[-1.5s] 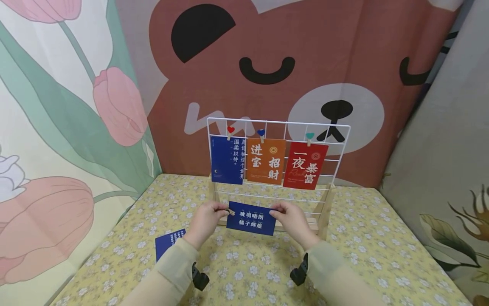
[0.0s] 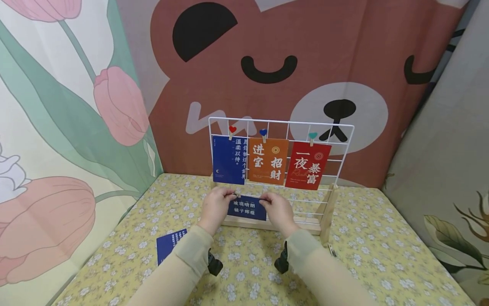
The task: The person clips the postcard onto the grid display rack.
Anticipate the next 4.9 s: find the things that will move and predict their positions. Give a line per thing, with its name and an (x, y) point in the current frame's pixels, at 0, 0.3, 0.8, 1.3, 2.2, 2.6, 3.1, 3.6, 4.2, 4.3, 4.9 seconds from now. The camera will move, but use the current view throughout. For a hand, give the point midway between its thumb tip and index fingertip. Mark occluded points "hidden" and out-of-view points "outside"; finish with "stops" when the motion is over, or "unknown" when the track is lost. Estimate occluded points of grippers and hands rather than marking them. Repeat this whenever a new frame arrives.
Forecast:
blue postcard with small white text: (169, 245) (169, 245) (169, 245) (169, 245) (169, 245) (169, 245) (169, 245) (169, 245) (180, 254) (181, 255) (200, 260)
left hand: (238, 194) (239, 192) (240, 191) (242, 192) (240, 196) (246, 207) (238, 215) (206, 226) (176, 238) (176, 239) (185, 245)
right hand: (261, 201) (261, 200) (261, 200) (261, 200) (265, 199) (267, 207) (265, 221) (257, 230) (235, 244) (231, 249) (238, 248)

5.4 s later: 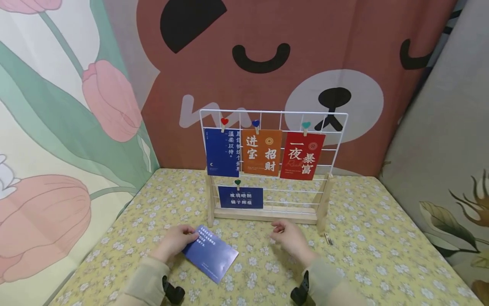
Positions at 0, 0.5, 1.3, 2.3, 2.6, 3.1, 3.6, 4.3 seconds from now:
blue postcard with small white text: (210, 253) (229, 249) (250, 244) (250, 247) stops
small wooden clothespin: (328, 239) (327, 238) (326, 237) (324, 241) (322, 240) (322, 235) (322, 233) (322, 231)
left hand: (198, 236) (215, 235) (233, 236) stops
right hand: (273, 230) (318, 234) (331, 242) (327, 244) (328, 244) (326, 237) (325, 231) (323, 231)

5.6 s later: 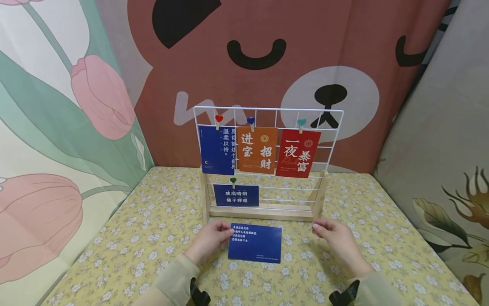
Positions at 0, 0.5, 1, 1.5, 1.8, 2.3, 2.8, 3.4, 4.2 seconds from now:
blue postcard with small white text: (255, 243) (266, 234) (277, 221) (281, 211) (284, 204) (285, 201) stops
small wooden clothespin: (313, 225) (308, 219) (309, 209) (309, 199) (303, 194) (294, 190) (287, 187) (284, 186) (283, 184)
left hand: (235, 232) (245, 224) (256, 211) (261, 203) (265, 197) (268, 195) stops
right hand: (315, 223) (314, 215) (315, 204) (315, 193) (310, 190) (299, 186) (290, 185) (286, 186) (283, 186)

